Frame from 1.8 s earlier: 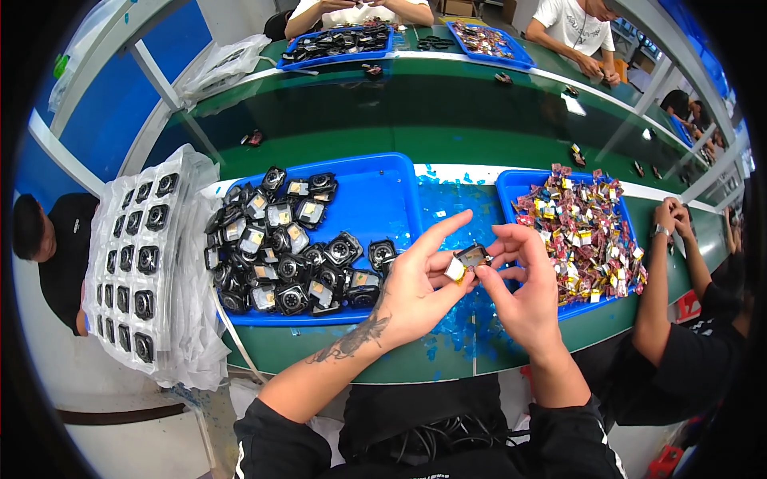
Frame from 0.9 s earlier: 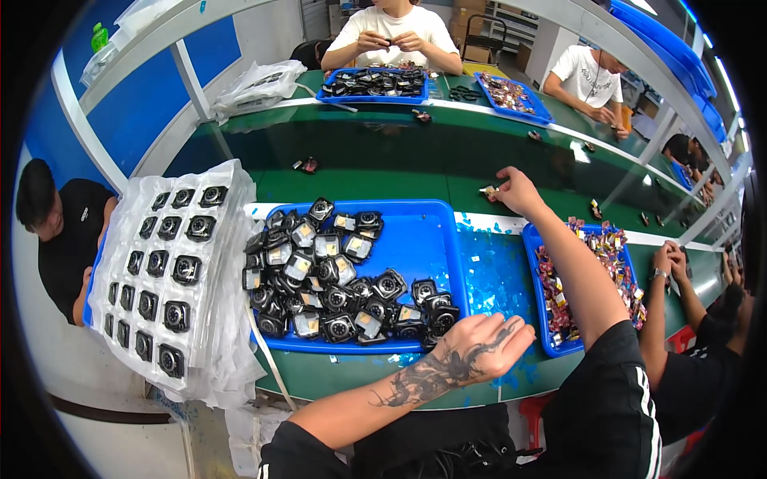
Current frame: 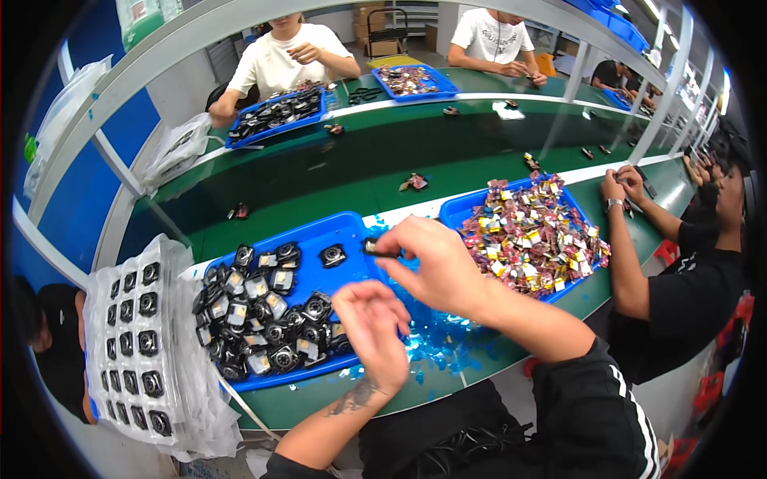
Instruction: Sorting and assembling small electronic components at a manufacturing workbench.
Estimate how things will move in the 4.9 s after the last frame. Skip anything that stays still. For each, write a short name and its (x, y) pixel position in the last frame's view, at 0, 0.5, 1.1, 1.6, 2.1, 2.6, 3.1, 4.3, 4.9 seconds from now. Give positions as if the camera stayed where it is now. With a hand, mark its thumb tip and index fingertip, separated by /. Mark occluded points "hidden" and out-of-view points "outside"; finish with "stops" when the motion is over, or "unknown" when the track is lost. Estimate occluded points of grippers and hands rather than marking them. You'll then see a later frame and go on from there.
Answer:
black watch case: (381, 248) (401, 297) (403, 292) (421, 304) (420, 312) (405, 286) (418, 291) (436, 276) (433, 278)
small circuit board with battery: hidden (493, 214) (489, 269) (443, 306) (438, 301) (435, 305) (432, 304) (440, 317) (433, 316)
left hand: (380, 306)/(372, 284) (392, 281)/(406, 279) (416, 296)/(416, 273) (440, 317)/(436, 310) (441, 311)/(441, 312) (411, 301)/(401, 271) (417, 302)/(412, 271) (426, 301)/(426, 267) (417, 297)/(419, 268)
right hand: (386, 265)/(383, 249) (491, 211)/(492, 205) (494, 263)/(492, 256) (447, 303)/(450, 296) (447, 300)/(438, 294) (438, 298)/(436, 289) (440, 292)/(439, 283) (437, 293)/(434, 283) (437, 279)/(450, 277)

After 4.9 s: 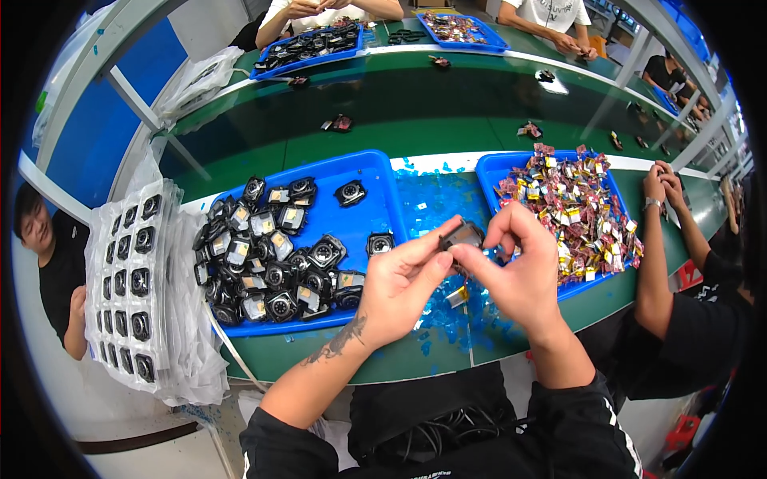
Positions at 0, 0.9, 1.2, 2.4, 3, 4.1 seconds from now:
black watch case: (464, 238) (450, 233) (465, 256) (464, 253) (446, 162) (492, 129)
small circuit board with battery: (460, 285) (458, 275) (477, 288) (471, 269) (456, 177) (496, 137)
black watch case: (350, 193) (350, 193) (350, 193) (350, 193) (350, 193) (394, 234)
left hand: (445, 258)/(452, 223) (446, 271)/(465, 249) (459, 286)/(464, 273) (463, 271)/(468, 227) (434, 265)/(437, 244) (368, 206)/(421, 202)
right hand: (472, 241)/(488, 241) (468, 287)/(471, 265) (489, 281)/(482, 270) (477, 260)/(494, 224) (455, 163)/(454, 134) (421, 243)/(406, 222)

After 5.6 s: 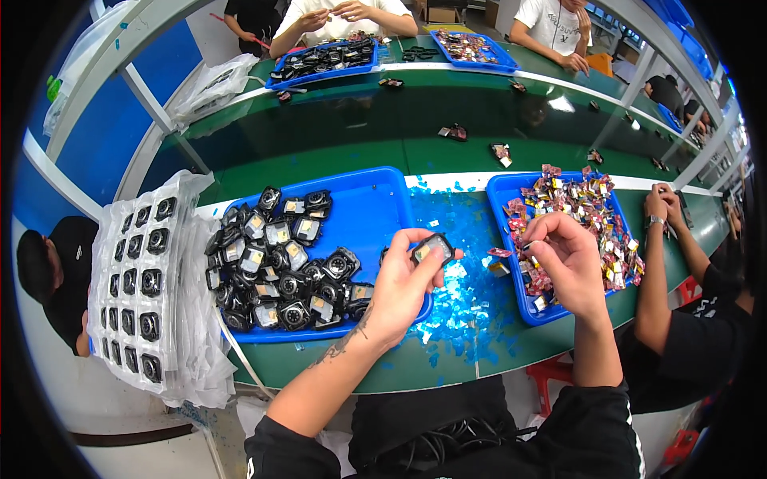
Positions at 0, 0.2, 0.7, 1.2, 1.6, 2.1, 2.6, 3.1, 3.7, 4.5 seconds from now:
black watch case: (431, 251) (446, 268) (437, 276) (440, 289) (445, 293) (450, 297) (449, 295) (444, 290) (449, 294) (442, 290)
small circuit board with battery: (503, 257) (504, 276) (471, 299) (475, 280) (479, 279) (493, 289) (483, 282) (480, 278) (483, 282) (478, 286)
left hand: (440, 248)/(449, 249) (449, 253)/(455, 246) (440, 251)/(453, 242) (467, 289)/(466, 280) (470, 293)/(470, 285) (476, 299)/(475, 290) (474, 297)/(474, 290) (472, 292)/(471, 287) (476, 296)/(476, 289) (473, 293)/(472, 294)
right hand: (530, 249)/(532, 242) (518, 261)/(523, 252) (491, 280)/(496, 272) (477, 278)/(486, 273) (480, 276)/(492, 260) (489, 277)/(489, 257) (484, 280)/(489, 272) (483, 283)/(482, 267) (486, 278)/(491, 272) (489, 281)/(478, 259)

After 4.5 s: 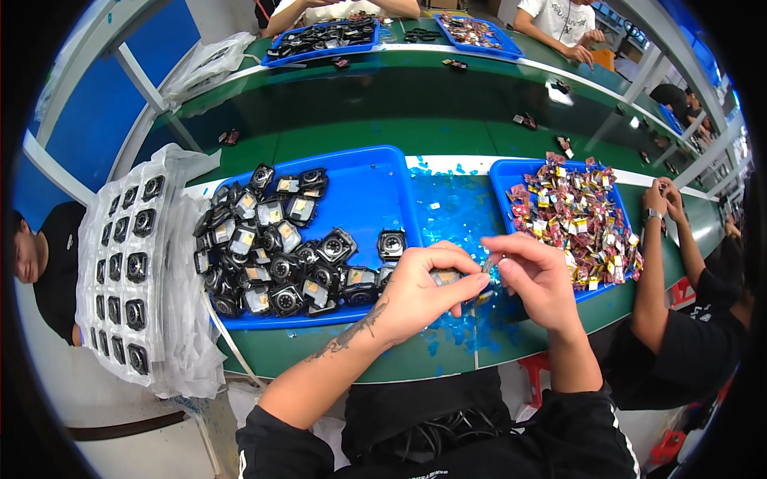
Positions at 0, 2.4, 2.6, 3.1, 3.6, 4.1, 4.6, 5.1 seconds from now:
black watch case: (446, 277) (482, 243) (480, 244) (494, 247) (496, 249) (491, 243) (496, 252) (486, 242)
small circuit board with battery: (488, 273) (485, 277) (490, 280) (498, 284) (504, 287) (494, 276) (494, 286) (491, 277)
left hand: (482, 281)/(481, 282) (472, 252)/(479, 227) (470, 253)/(473, 224) (482, 272)/(489, 232) (483, 275)/(492, 235) (481, 269)/(487, 228) (481, 273)/(491, 236) (471, 255)/(474, 220)
right hand: (498, 268)/(488, 244) (492, 263)/(496, 250) (494, 268)/(499, 261) (500, 264)/(503, 255) (501, 264)/(504, 255) (497, 262)/(499, 250) (497, 265)/(524, 259) (508, 253)/(527, 247)

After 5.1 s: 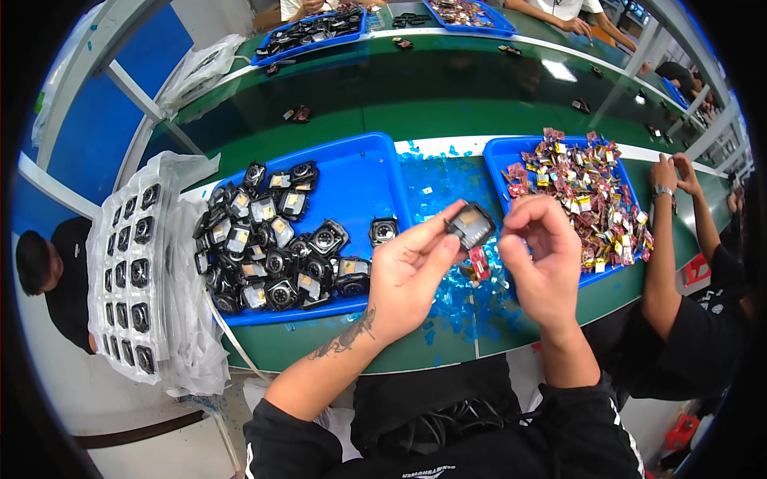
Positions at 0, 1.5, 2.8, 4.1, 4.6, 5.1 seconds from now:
black watch case: (471, 226) (476, 242) (481, 243) (485, 121) stops
small circuit board with battery: (477, 263) (486, 277) (475, 266) (487, 126) stops
left hand: (454, 241)/(458, 203) (474, 264)/(482, 234) (453, 249)/(466, 228) unknown
right hand: (494, 238)/(515, 231) (487, 262)/(506, 232) (468, 256)/(481, 218) (467, 112)/(472, 107) (400, 248)/(397, 221) (460, 270)/(453, 214)

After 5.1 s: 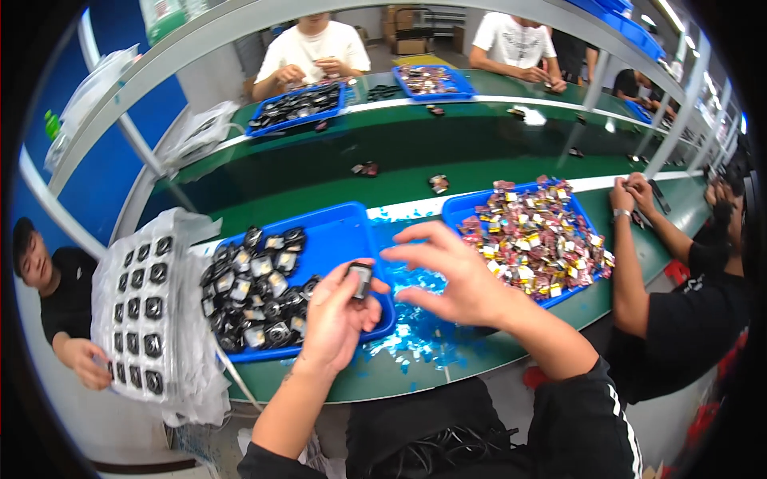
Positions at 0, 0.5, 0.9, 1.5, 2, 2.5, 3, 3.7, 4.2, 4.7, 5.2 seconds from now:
black watch case: (358, 280) (390, 253) (380, 263) (404, 287) (401, 294) (397, 293) (399, 292) (394, 272) (414, 273) (424, 270) (422, 268)
small circuit board with battery: hidden (545, 220) (539, 217) (424, 282) (419, 286) (420, 282) (424, 275) (428, 288) (415, 290) (420, 298) (422, 298)
left hand: (353, 270)/(369, 263) (378, 244)/(395, 239) (382, 255)/(381, 240) (420, 296)/(422, 284) (417, 296)/(417, 289) (414, 296)/(414, 288) (417, 289)/(417, 285) (396, 274)/(391, 251) (407, 288)/(410, 255) (415, 289)/(418, 256) (413, 289)/(417, 257)
right hand: (405, 295)/(394, 257) (545, 217)/(548, 212) (536, 204)/(542, 203) (425, 277)/(431, 272) (419, 282)/(428, 277) (423, 278)/(427, 272) (439, 289)/(432, 275) (442, 282)/(446, 273) (423, 285)/(425, 278) (425, 280)/(424, 272) (422, 279)/(424, 274)

